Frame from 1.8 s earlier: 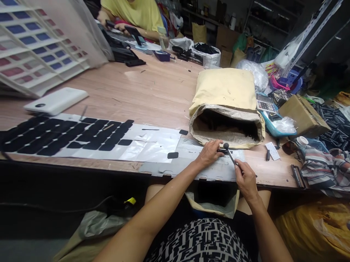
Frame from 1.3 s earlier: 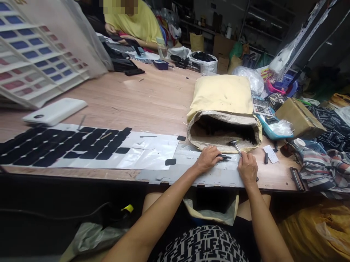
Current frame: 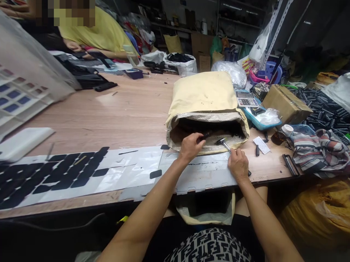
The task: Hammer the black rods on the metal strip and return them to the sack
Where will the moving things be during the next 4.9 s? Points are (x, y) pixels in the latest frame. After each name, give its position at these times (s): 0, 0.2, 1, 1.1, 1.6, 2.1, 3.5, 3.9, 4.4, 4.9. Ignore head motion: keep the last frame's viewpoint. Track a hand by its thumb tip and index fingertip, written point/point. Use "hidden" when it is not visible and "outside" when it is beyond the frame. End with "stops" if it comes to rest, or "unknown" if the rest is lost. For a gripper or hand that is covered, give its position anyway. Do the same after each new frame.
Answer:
small hammer: (231, 153) (231, 153) (225, 166) (226, 167) (225, 161) (232, 151) (231, 152) (232, 151) (234, 153) (226, 169)
black rod: (202, 138) (213, 157) (212, 155) (212, 154) (214, 153) (215, 158) hidden hidden hidden hidden
left hand: (204, 141)/(203, 138) (209, 157)/(210, 155) (209, 156)/(211, 156) (210, 156)/(212, 156) (210, 155)/(212, 155) (211, 159)/(212, 159) unknown
right hand: (233, 155)/(231, 151) (233, 155)/(231, 151) (229, 170)/(225, 163) (229, 169)/(225, 163) (228, 163)/(224, 157) (233, 153)/(231, 148) (233, 155)/(231, 149) (233, 155)/(231, 149) (235, 156)/(233, 150) (229, 171)/(225, 166)

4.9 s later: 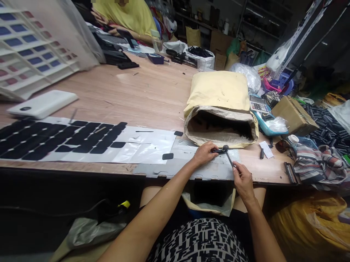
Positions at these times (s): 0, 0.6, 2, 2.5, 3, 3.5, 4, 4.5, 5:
small hammer: (232, 165) (233, 159) (238, 150) stops
black rod: (218, 151) (219, 150) (212, 143) (215, 144) (211, 139) (214, 142) (209, 139) (209, 139) (205, 137)
left hand: (217, 154)/(218, 151) (217, 153)/(218, 151) (214, 147)/(208, 142) (212, 141)/(211, 152) (209, 138)/(210, 144) (214, 145)/(211, 142) (204, 133)/(207, 148) (207, 136)/(209, 144) (203, 136)/(207, 140)
right hand: (235, 168)/(232, 162) (235, 161)/(233, 155) (239, 152)/(238, 148) stops

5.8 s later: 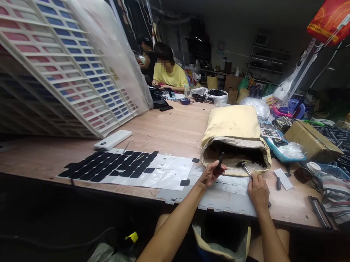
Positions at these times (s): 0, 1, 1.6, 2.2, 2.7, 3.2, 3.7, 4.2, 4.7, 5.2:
black rod: (220, 160) (218, 161) (220, 164) (217, 160) (223, 166) (231, 243) hidden hidden hidden hidden
left hand: (219, 160)/(222, 169) (215, 161)/(220, 164) (218, 164)/(220, 162) (214, 157)/(217, 167) (220, 167)/(221, 164) (232, 227)/(230, 236) (225, 233)/(223, 236) (233, 193)/(234, 196) (216, 155)/(213, 151) (230, 178)/(232, 176)

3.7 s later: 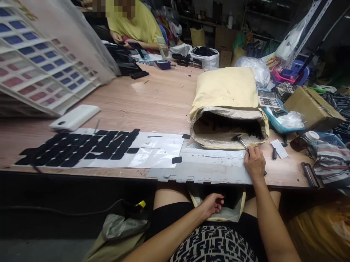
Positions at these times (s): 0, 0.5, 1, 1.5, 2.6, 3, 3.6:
small hammer: (248, 151) (247, 150) (247, 150) (247, 150) (242, 165) (237, 167) (249, 151)
left hand: (223, 197)/(222, 199) (230, 166)/(231, 169) (211, 129)/(207, 125) (227, 152)/(228, 150) (226, 155)/(226, 152) stops
right hand: (248, 153)/(248, 148) (248, 153)/(247, 148) (248, 154)/(246, 150) (248, 153)/(247, 149) (244, 169)/(241, 161) (240, 170)/(236, 162) (250, 153)/(249, 148)

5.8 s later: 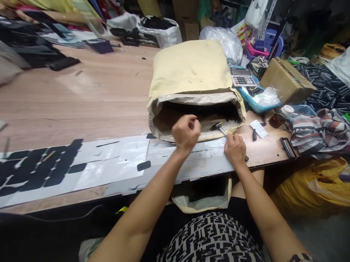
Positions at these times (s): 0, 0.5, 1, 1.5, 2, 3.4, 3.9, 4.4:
small hammer: (227, 136) (227, 137) (227, 136) (224, 153) (217, 155) (226, 140) stops
black rod: hidden (190, 121) (205, 142) (206, 144) (204, 144) hidden hidden hidden
left hand: (196, 123)/(196, 120) (192, 119)/(189, 116) (205, 144)/(206, 140) (204, 146)/(207, 145) (203, 146)/(206, 144) (207, 179)/(207, 174) (196, 108)/(194, 113) (194, 116)/(191, 113)
right hand: (228, 140)/(227, 136) (228, 142)/(227, 138) (230, 139)/(227, 134) (227, 157)/(222, 149) (220, 158)/(216, 151) (228, 143)/(226, 139) stops

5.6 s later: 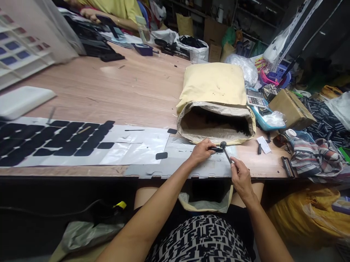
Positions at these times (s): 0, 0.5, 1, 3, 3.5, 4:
small hammer: (231, 162) (225, 161) (240, 155) (241, 158) (240, 154) (241, 155)
left hand: (214, 152)/(217, 149) (213, 152)/(215, 145) (215, 151)/(216, 148) (210, 191)/(212, 186) (210, 155)/(212, 150) unknown
right hand: (233, 165)/(229, 158) (228, 165)/(224, 158) (242, 158)/(240, 153) outside (244, 160)/(243, 155) (243, 160)/(244, 157)

